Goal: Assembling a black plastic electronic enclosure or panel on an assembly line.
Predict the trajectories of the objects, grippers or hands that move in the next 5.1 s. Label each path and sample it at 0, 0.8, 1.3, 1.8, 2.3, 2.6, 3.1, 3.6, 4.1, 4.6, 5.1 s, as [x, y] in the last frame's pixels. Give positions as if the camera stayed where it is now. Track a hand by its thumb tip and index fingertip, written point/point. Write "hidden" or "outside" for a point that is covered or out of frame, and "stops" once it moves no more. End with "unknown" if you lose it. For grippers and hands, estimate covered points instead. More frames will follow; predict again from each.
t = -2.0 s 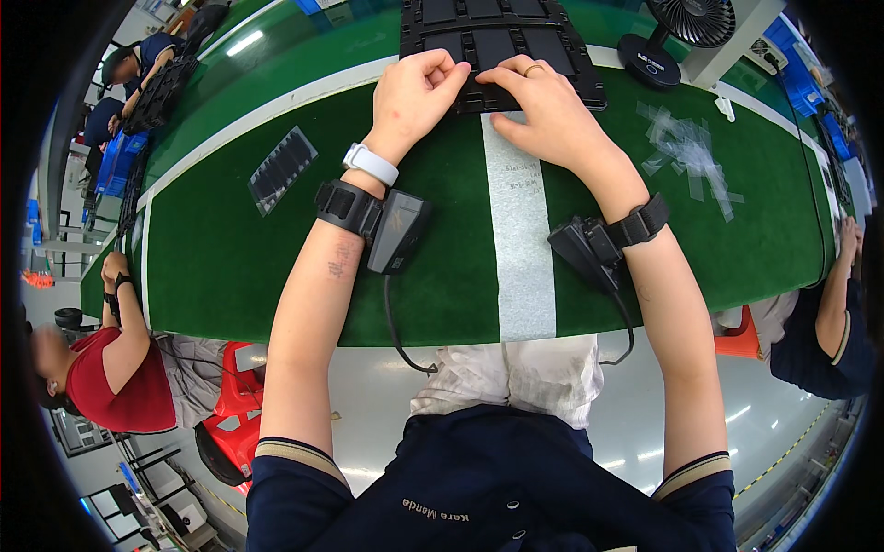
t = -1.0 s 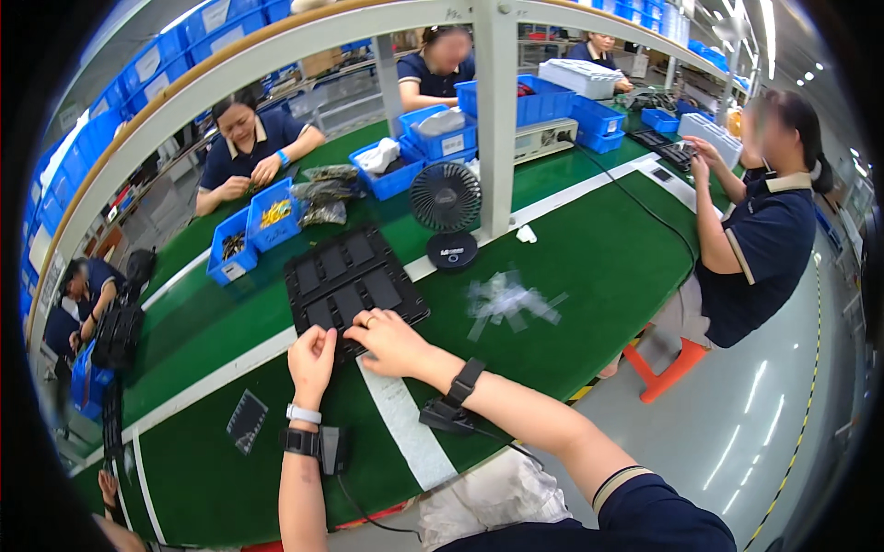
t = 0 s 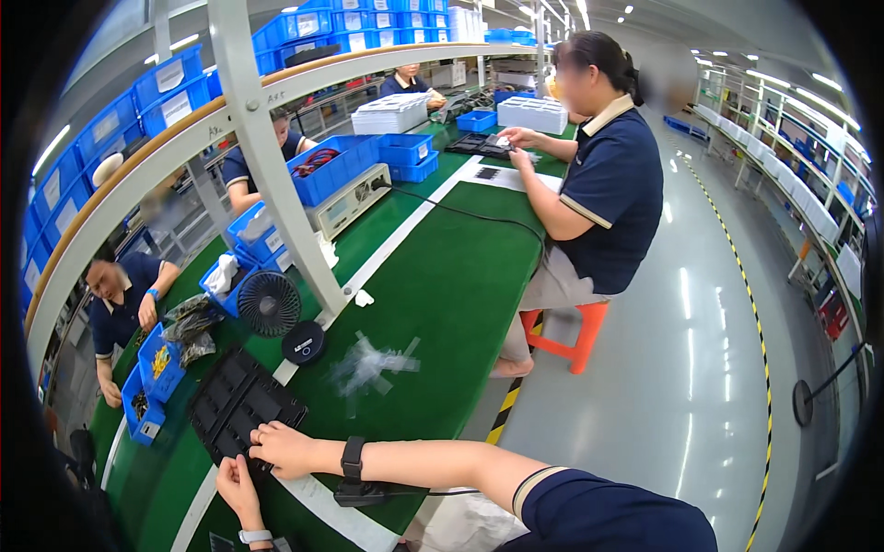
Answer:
white tissue: [363, 298] [363, 298] [363, 298] [363, 298] [363, 298] [363, 298] [363, 298] [363, 298] [370, 291] [375, 285] [382, 280]
right hand: [277, 468]/[257, 457] [272, 464]/[253, 453] [282, 460]/[261, 450] [291, 450]/[269, 439] [293, 460]/[266, 444] [288, 454]/[266, 442] [289, 451]/[266, 441] [281, 456]/[261, 442] [315, 284]/[314, 276] [380, 291]/[383, 276] [385, 286]/[380, 271]

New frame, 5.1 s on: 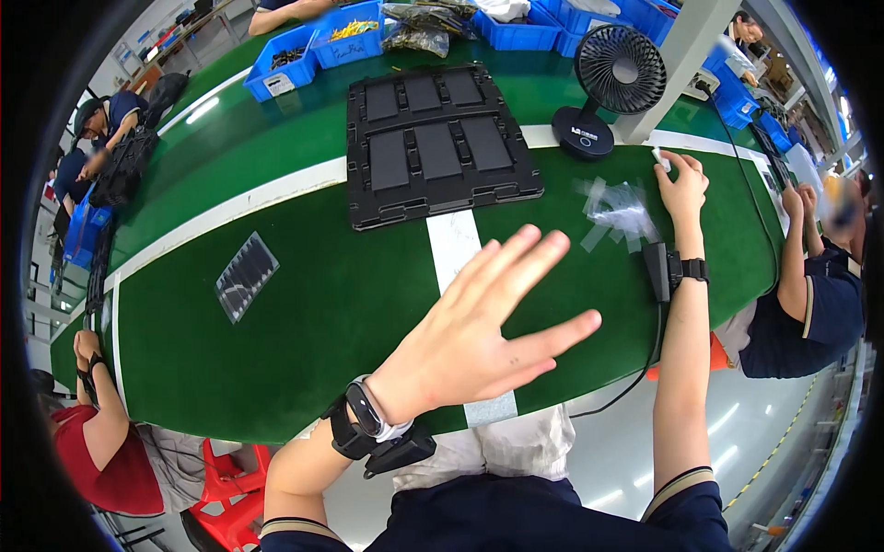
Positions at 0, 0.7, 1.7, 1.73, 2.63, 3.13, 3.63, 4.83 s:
white tissue: [660, 159] [694, 129] [497, 247] [496, 250] [513, 312] [517, 335] [538, 284] [515, 356]
left hand: [541, 350]/[585, 314] [545, 387]/[517, 386] [544, 359]/[489, 381] [543, 356]/[487, 379] [528, 360]/[524, 337] [526, 361]/[506, 357] [546, 384]/[532, 373] [512, 365]/[492, 360]
right hand: [657, 166]/[663, 150] [703, 140]/[708, 140] [500, 238]/[506, 234] [502, 242]/[508, 236] [507, 313]/[523, 280] [500, 344]/[518, 318] [521, 295]/[536, 258] [523, 343]/[504, 347]

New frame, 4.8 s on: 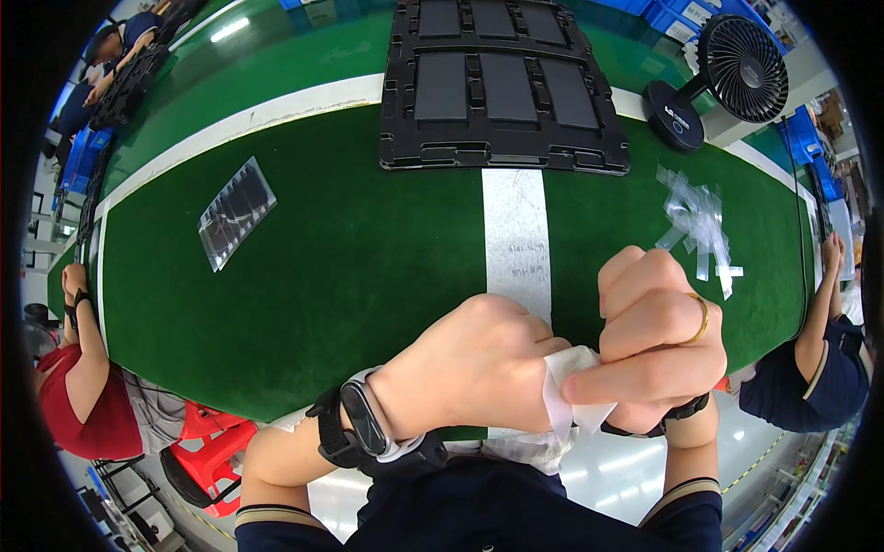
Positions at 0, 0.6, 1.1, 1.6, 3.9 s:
white tissue: [575, 386] [615, 357] [628, 335] [607, 277] [594, 238]
left hand: [558, 382]/[537, 376] [573, 371]/[566, 359] [572, 359]/[554, 356] [561, 312]/[543, 320] [552, 249]/[548, 235]
right hand: [590, 375]/[575, 386] [638, 337]/[622, 326] [658, 321]/[642, 297] [644, 256]/[642, 234] [602, 241]/[607, 218]

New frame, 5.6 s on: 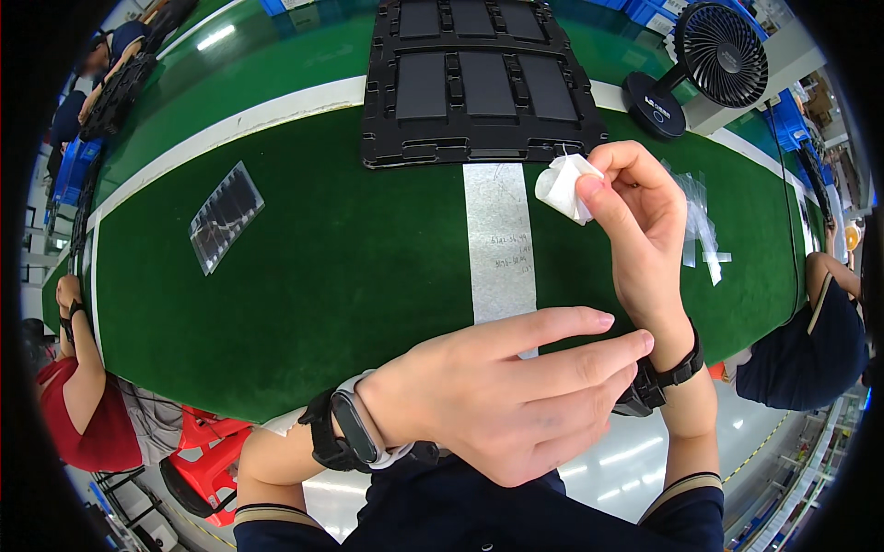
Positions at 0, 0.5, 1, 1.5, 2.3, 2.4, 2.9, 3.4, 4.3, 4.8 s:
white tissue: [566, 186] [568, 187] [574, 172] [730, 118] [715, 110] [715, 111] [723, 116] [734, 122] stops
left hand: [592, 402]/[601, 389] [594, 405]/[594, 391] [584, 383]/[579, 370] [549, 331]/[553, 330] unknown
right hand: [575, 181]/[579, 171] [578, 182]/[582, 171] [591, 167]/[582, 162] [738, 128]/[738, 124] [707, 115]/[707, 114] [705, 117]/[707, 116] [729, 129]/[743, 103] [541, 216]/[520, 187] [606, 210]/[579, 145] [587, 161]/[582, 80]

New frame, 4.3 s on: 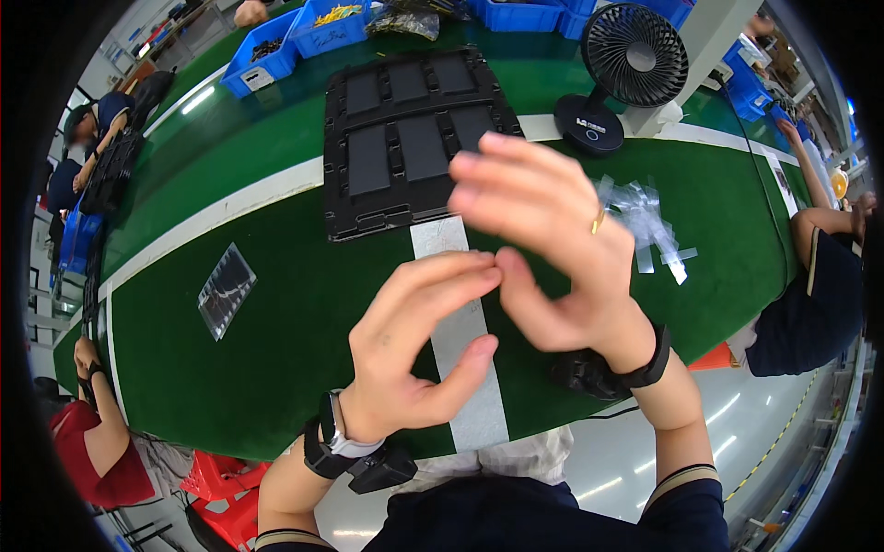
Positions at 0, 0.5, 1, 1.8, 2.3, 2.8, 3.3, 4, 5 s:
left hand: [478, 335]/[493, 274] [523, 351]/[495, 225] unknown
right hand: [518, 247]/[460, 207] [509, 202]/[478, 136] [516, 213]/[508, 117] [520, 224]/[505, 132] [488, 219]/[486, 128] [473, 175]/[455, 141] [443, 198]/[416, 208] [448, 187]/[480, 229] [452, 186]/[480, 219]

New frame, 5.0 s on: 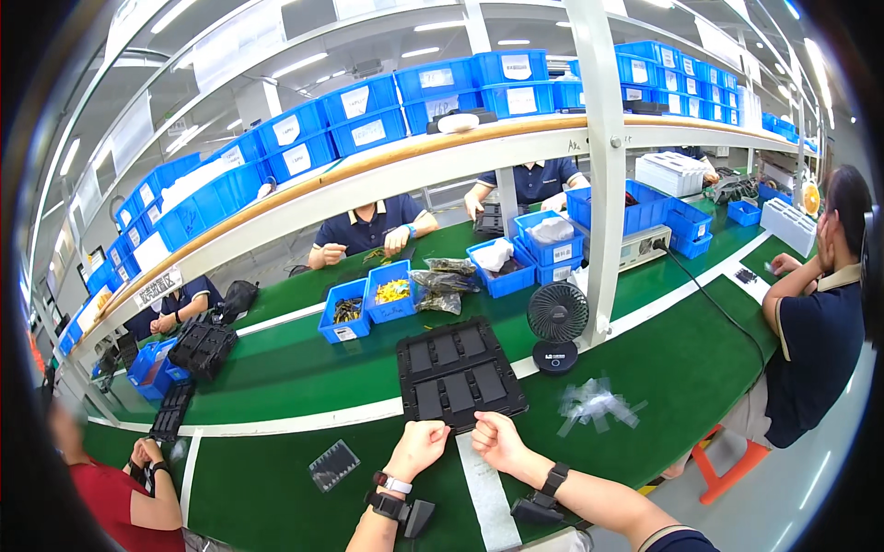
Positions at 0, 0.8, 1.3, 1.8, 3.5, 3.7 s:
black plastic tray stack with panels: [456, 370] [456, 370] [455, 374] [443, 370] [537, 251] [535, 250]
left hand: [448, 429]/[430, 439] [420, 422]/[401, 412] [422, 421]/[403, 412] [406, 414]/[385, 402] unknown
right hand: [477, 411]/[496, 428] [509, 403]/[533, 389] [511, 385]/[520, 382] [483, 381]/[480, 373] [516, 265]/[536, 262] [510, 260]/[529, 256]

